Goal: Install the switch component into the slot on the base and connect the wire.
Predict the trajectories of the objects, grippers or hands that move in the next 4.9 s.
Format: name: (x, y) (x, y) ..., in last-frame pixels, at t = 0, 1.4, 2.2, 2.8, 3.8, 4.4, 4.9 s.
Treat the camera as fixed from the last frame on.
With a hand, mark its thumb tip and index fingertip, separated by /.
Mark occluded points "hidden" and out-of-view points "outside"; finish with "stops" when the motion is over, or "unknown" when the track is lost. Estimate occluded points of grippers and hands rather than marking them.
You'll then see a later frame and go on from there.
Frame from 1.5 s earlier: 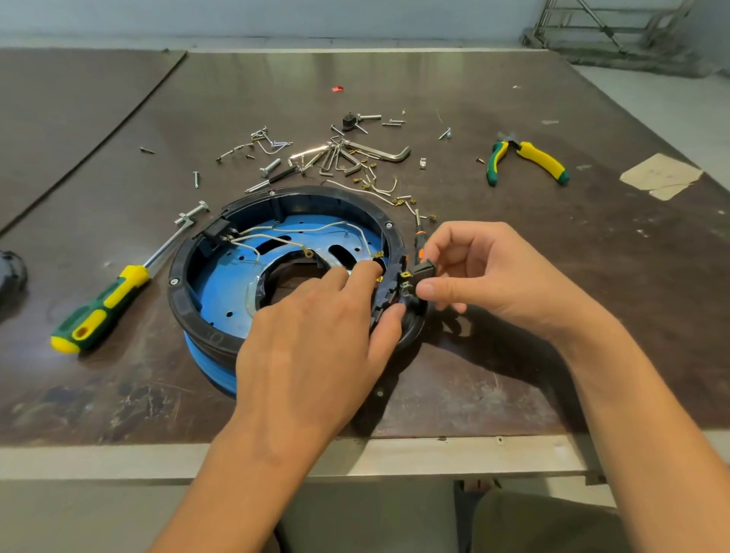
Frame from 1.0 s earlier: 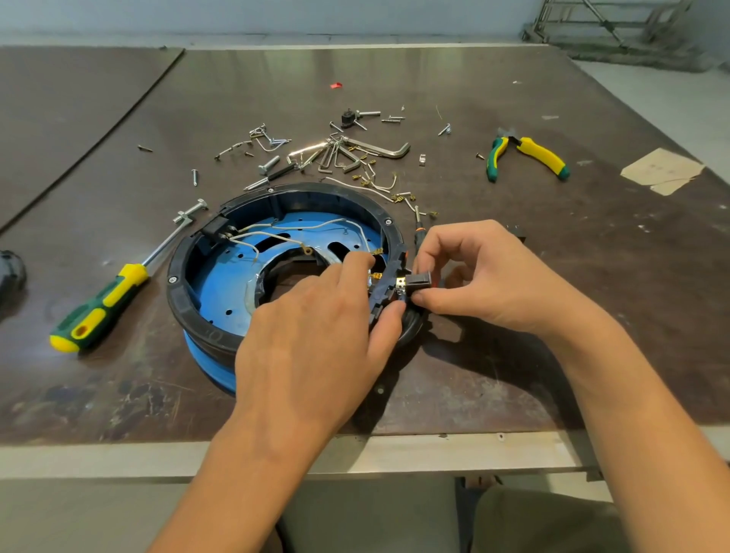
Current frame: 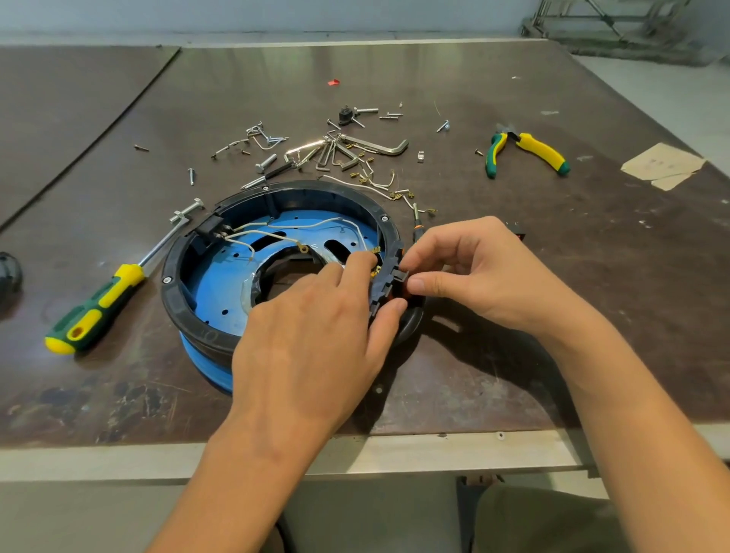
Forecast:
small black switch with brass terminals: (517, 234) (497, 242) (419, 259) (410, 253) (404, 255) stops
right hand: (410, 284)/(400, 273) (488, 257)/(472, 234) (432, 250)/(419, 225) (410, 253)/(410, 253) (409, 253)/(406, 240) (400, 255)/(405, 237) (411, 264)/(403, 242)

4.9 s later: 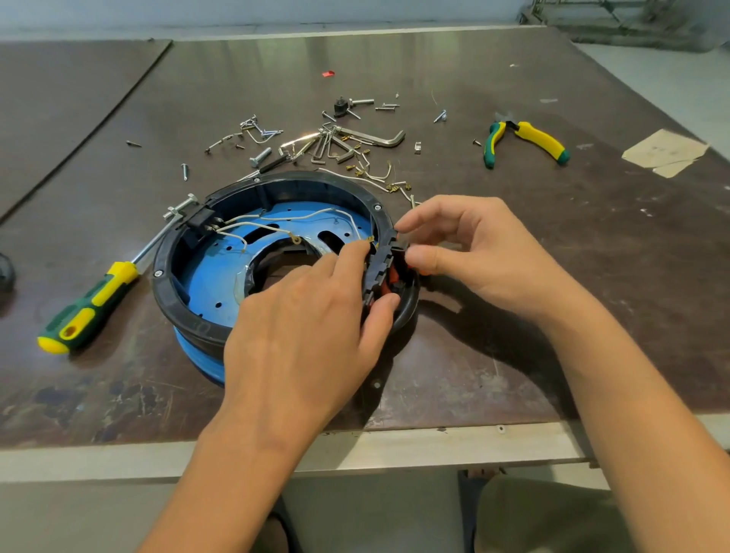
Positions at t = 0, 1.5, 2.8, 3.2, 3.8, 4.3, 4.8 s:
round blue appliance base with black rim: (283, 275) (285, 273) (321, 286) (336, 307) (374, 344) (369, 347) (368, 345)
small black switch with brass terminals: (399, 250) (370, 246) (377, 221) stops
white wire with brass connectors: (330, 210) (330, 210) (330, 210) (330, 210) (330, 210) (340, 286) (343, 267)
left hand: (398, 290)/(367, 250) (386, 269)/(357, 220) (410, 359)/(340, 357) (351, 255)/(350, 249) (305, 265)/(298, 267) (329, 285)/(324, 291) (324, 275)/(334, 277)
right hand: (408, 257)/(400, 234) (386, 243)/(380, 223) (436, 226)/(412, 218) (425, 241)/(414, 195) (419, 248)/(398, 202) (359, 277)/(375, 269) (367, 261)/(373, 269)

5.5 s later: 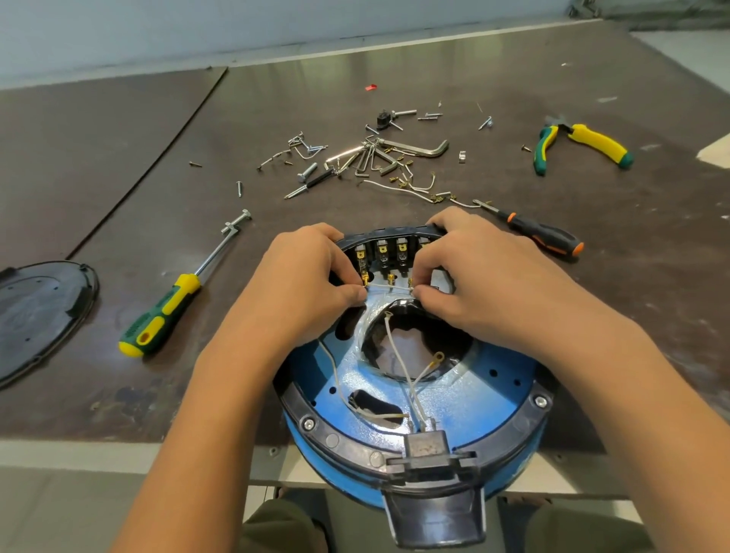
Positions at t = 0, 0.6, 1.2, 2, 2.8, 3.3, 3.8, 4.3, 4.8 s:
left hand: (364, 287)/(366, 290) (368, 287)/(348, 249) (382, 294)/(361, 228) (377, 286)/(362, 226) (389, 287)/(385, 287) (385, 284)/(387, 285) (385, 285)/(387, 287) stops
right hand: (407, 278)/(411, 286) (403, 279)/(410, 285) (400, 289)/(406, 292) (403, 294)/(407, 297) (402, 288)/(406, 287) (408, 275)/(410, 279) stops

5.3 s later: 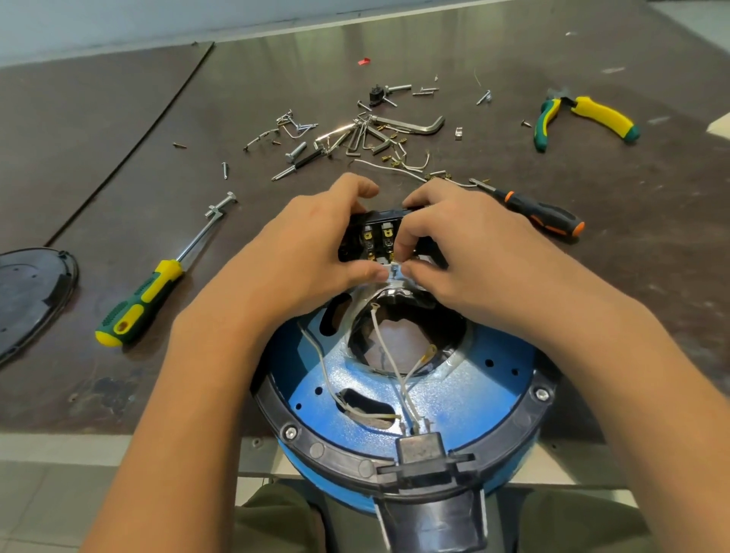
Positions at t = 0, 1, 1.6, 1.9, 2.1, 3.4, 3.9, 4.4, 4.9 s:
round blue appliance base with black rim: (404, 356) (421, 384) stops
white wire with brass connectors: (394, 265) (391, 289) (388, 286) (392, 287) stops
left hand: (392, 281)/(380, 198) (396, 294)/(369, 241) (387, 289)/(367, 238) (394, 293)/(368, 236) (398, 296)/(378, 223) (388, 299)/(392, 296) (383, 297)/(390, 301) (384, 294)/(372, 294) (384, 293)/(380, 294)
right hand: (396, 263)/(393, 260) (387, 294)/(371, 221) (390, 279)/(393, 284) (388, 286)/(388, 289) (388, 291)/(392, 292) (386, 290)/(386, 293) (391, 290)/(380, 290) (397, 283)/(381, 286) (397, 287)/(377, 292)

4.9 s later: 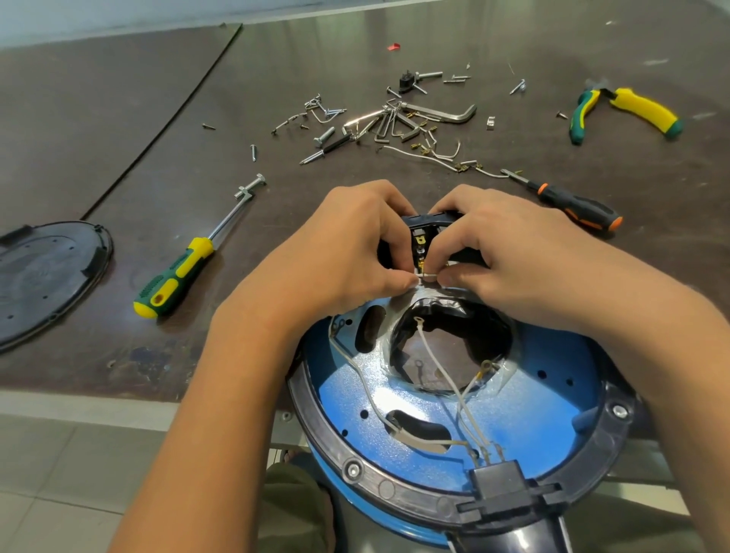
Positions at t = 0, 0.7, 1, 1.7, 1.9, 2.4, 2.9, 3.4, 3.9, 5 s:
white wire with brass connectors: (425, 276) (431, 269) (437, 271) (440, 271) (442, 273) (442, 274) (445, 272) (451, 274) (450, 270) (442, 267)
left hand: (417, 278)/(413, 278) (440, 287)/(428, 194) (440, 280)/(423, 216) (438, 277)/(418, 220) (438, 277)/(420, 218) (439, 275)/(421, 217) (445, 275)/(436, 207) (452, 283)/(451, 276) (443, 273)/(422, 271) (441, 273)/(419, 254)
right hand: (430, 273)/(411, 276) (421, 275)/(432, 219) (426, 284)/(421, 192) (448, 281)/(465, 261) (450, 280)/(452, 281) (448, 274)/(450, 277) (450, 273)/(449, 275) (451, 274)/(445, 275) (453, 273)/(464, 262) (433, 269)/(432, 215)

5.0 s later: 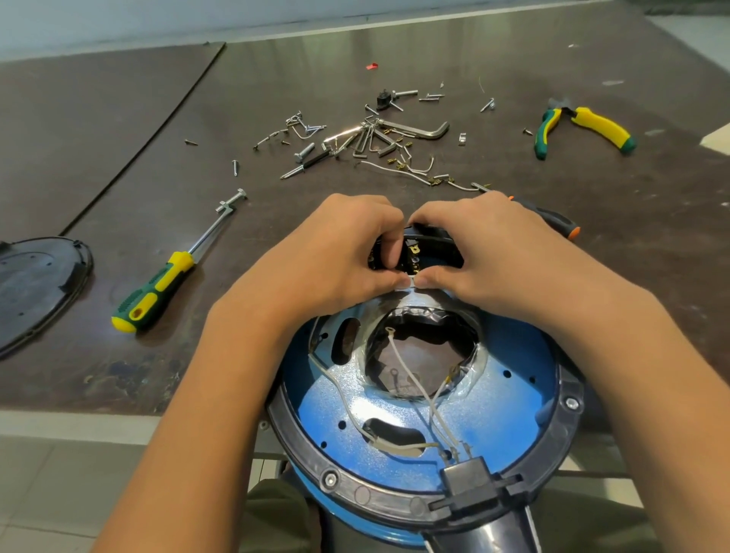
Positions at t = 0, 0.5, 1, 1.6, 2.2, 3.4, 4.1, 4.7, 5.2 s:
round blue appliance base with black rim: (424, 375) (424, 375) (421, 375) (424, 376) (418, 359) (422, 357) (420, 357) (417, 351) (421, 349)
white wire with brass connectors: (412, 277) (411, 276) (410, 277) (407, 275) (395, 265) (403, 262) (401, 261) (414, 257) (414, 257)
left hand: (411, 283)/(388, 265) (409, 281)/(387, 264) (406, 281)/(389, 265) (412, 288)/(405, 232) (373, 279)/(377, 212) (389, 263)/(381, 219) (392, 268)/(386, 205) (360, 260)/(367, 218) (346, 257)/(361, 215)
right hand: (404, 279)/(402, 228) (400, 274)/(404, 228) (403, 268)/(409, 233) (401, 283)/(404, 231) (418, 261)/(414, 221) (412, 265)/(408, 216) (410, 259)/(407, 214) (414, 201)/(416, 198) (434, 180)/(425, 176)

